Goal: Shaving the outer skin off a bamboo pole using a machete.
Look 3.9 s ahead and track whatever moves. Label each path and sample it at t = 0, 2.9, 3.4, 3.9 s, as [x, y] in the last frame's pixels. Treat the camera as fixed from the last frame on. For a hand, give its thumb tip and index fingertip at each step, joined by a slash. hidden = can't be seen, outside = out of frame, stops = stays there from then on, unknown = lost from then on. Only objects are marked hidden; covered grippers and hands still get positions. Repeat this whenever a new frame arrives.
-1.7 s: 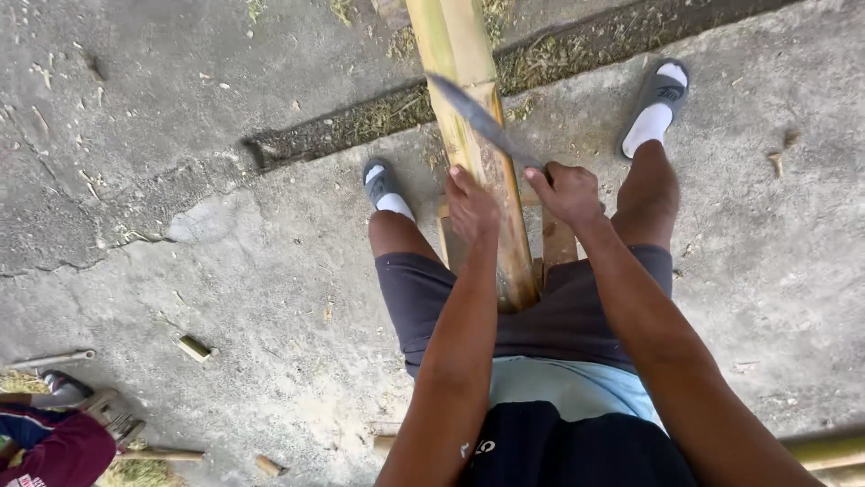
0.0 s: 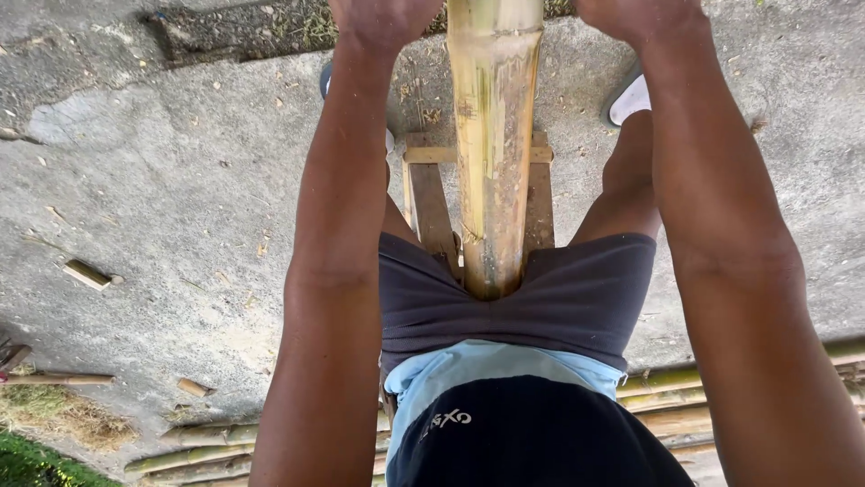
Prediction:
dark steel machete: hidden hidden [531, 57] [535, 5]

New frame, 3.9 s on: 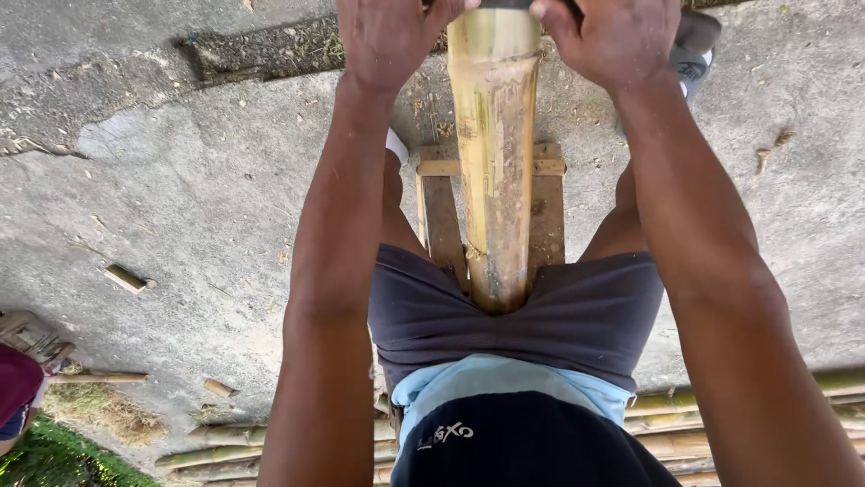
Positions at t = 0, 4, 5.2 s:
dark steel machete: [543, 4] [518, 5] outside
right hand: [540, 52]/[585, 65] [526, 17]/[569, 48] [529, 14]/outside

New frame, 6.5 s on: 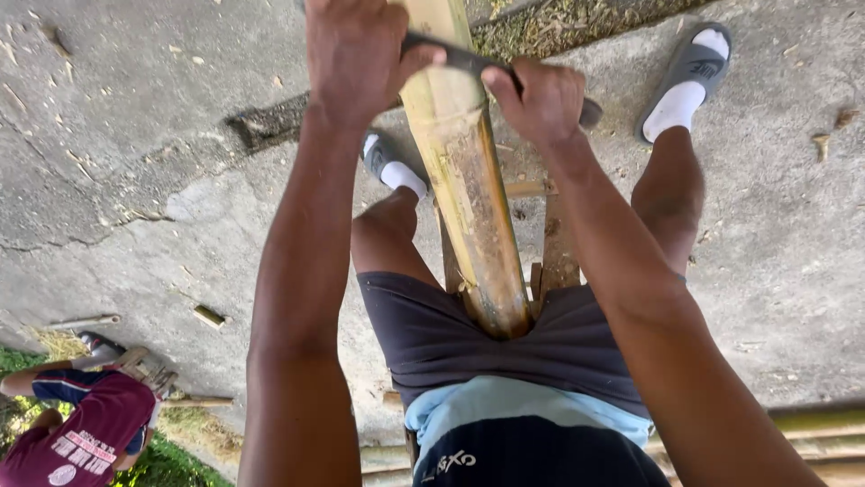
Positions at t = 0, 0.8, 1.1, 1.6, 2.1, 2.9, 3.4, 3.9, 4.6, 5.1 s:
dark steel machete: [459, 60] [464, 80] [462, 76] [489, 174] [535, 208] [532, 219] [521, 139] [526, 56] [536, 217] [535, 168]
left hand: [441, 61]/[390, 45] [451, 82]/[406, 55] [451, 80]/[402, 61] [465, 181]/[424, 176] [455, 223]/[441, 218] [470, 217]/[449, 221] [446, 145]/[432, 150] unknown
right hand: [495, 79]/[516, 96] [492, 96]/[516, 118] [499, 90]/[513, 116] [505, 179]/[541, 186] [534, 229]/[570, 198] [535, 234]/[589, 225] [532, 156]/[593, 142] [543, 100]/[593, 58] [534, 235]/[585, 216] [537, 188]/[596, 173]

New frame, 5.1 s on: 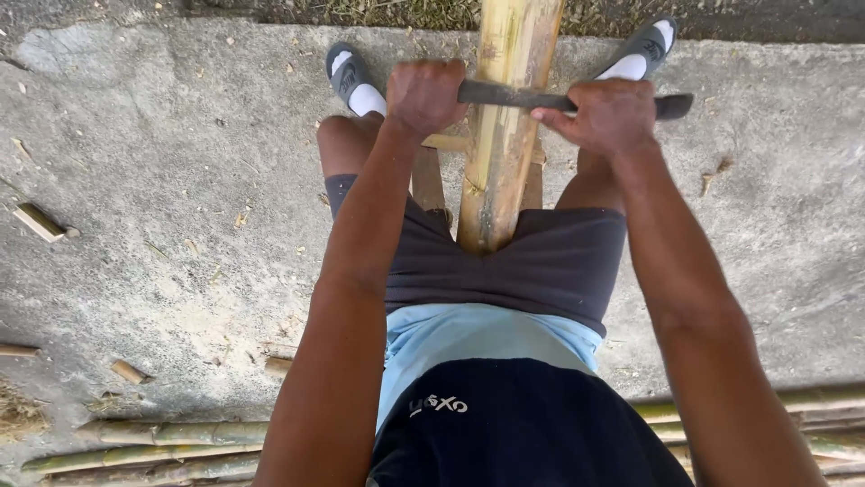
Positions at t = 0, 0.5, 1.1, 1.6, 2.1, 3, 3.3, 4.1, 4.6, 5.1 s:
dark steel machete: [541, 100] [552, 18] [532, 129] [543, 25] [522, 149] [517, 70] [500, 163] outside [496, 159] outside
left hand: [461, 88]/[447, 85] [465, 7]/outside [452, 123]/[440, 123] unknown
right hand: [536, 121]/[587, 122] [563, 49]/[605, 38] [525, 150]/[574, 153] [548, 50]/[600, 46] [520, 165]/[563, 165] [514, 104]/[559, 107] [497, 177]/[540, 173] [520, 14]/[559, 14] [495, 172]/[534, 167] [532, 4]/[557, 1]

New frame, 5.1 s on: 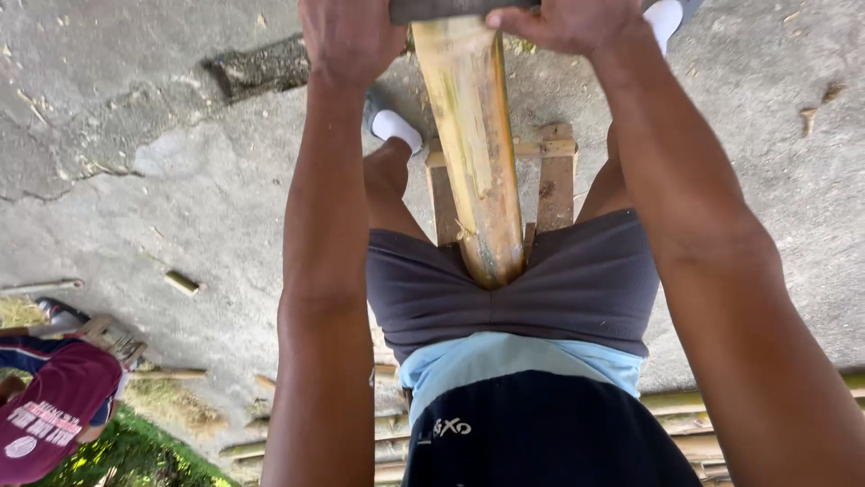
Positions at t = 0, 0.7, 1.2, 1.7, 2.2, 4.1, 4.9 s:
dark steel machete: [493, 3] [525, 157] [520, 31] [547, 192] [546, 37] [541, 19] [556, 116]
left hand: [397, 11]/[392, 7] [442, 150]/[429, 162] unknown
right hand: [514, 35]/[545, 17] [525, 172]/[575, 158] [518, 71]/[570, 52] [539, 209]/[590, 194] [552, 68]/[589, 40] [545, 61]/[595, 28] [546, 142]/[609, 126]

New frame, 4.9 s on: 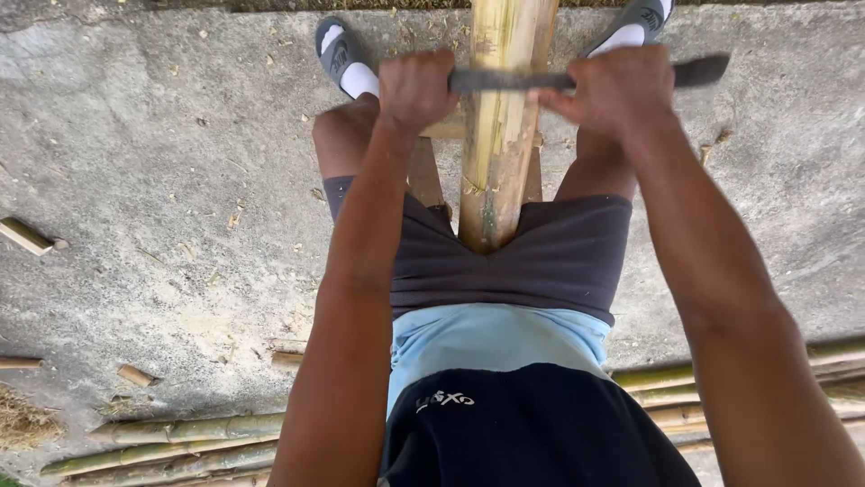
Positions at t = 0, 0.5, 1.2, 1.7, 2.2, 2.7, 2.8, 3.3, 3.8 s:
dark steel machete: [551, 81] [545, 165] [555, 115] [577, 59] [563, 19] [544, 144] [534, 177] [542, 126] [555, 49]
left hand: [453, 72]/[441, 75] [451, 161]/[446, 155] [459, 100]/[450, 104] [466, 75]/[455, 68] unknown
right hand: [539, 105]/[595, 104] [532, 185]/[585, 186] [537, 136]/[590, 141] [557, 85]/[605, 70] [557, 33]/[577, 20] [531, 149]/[571, 163] [533, 174]/[568, 186] [543, 138]/[580, 149] [553, 72]/[589, 80]

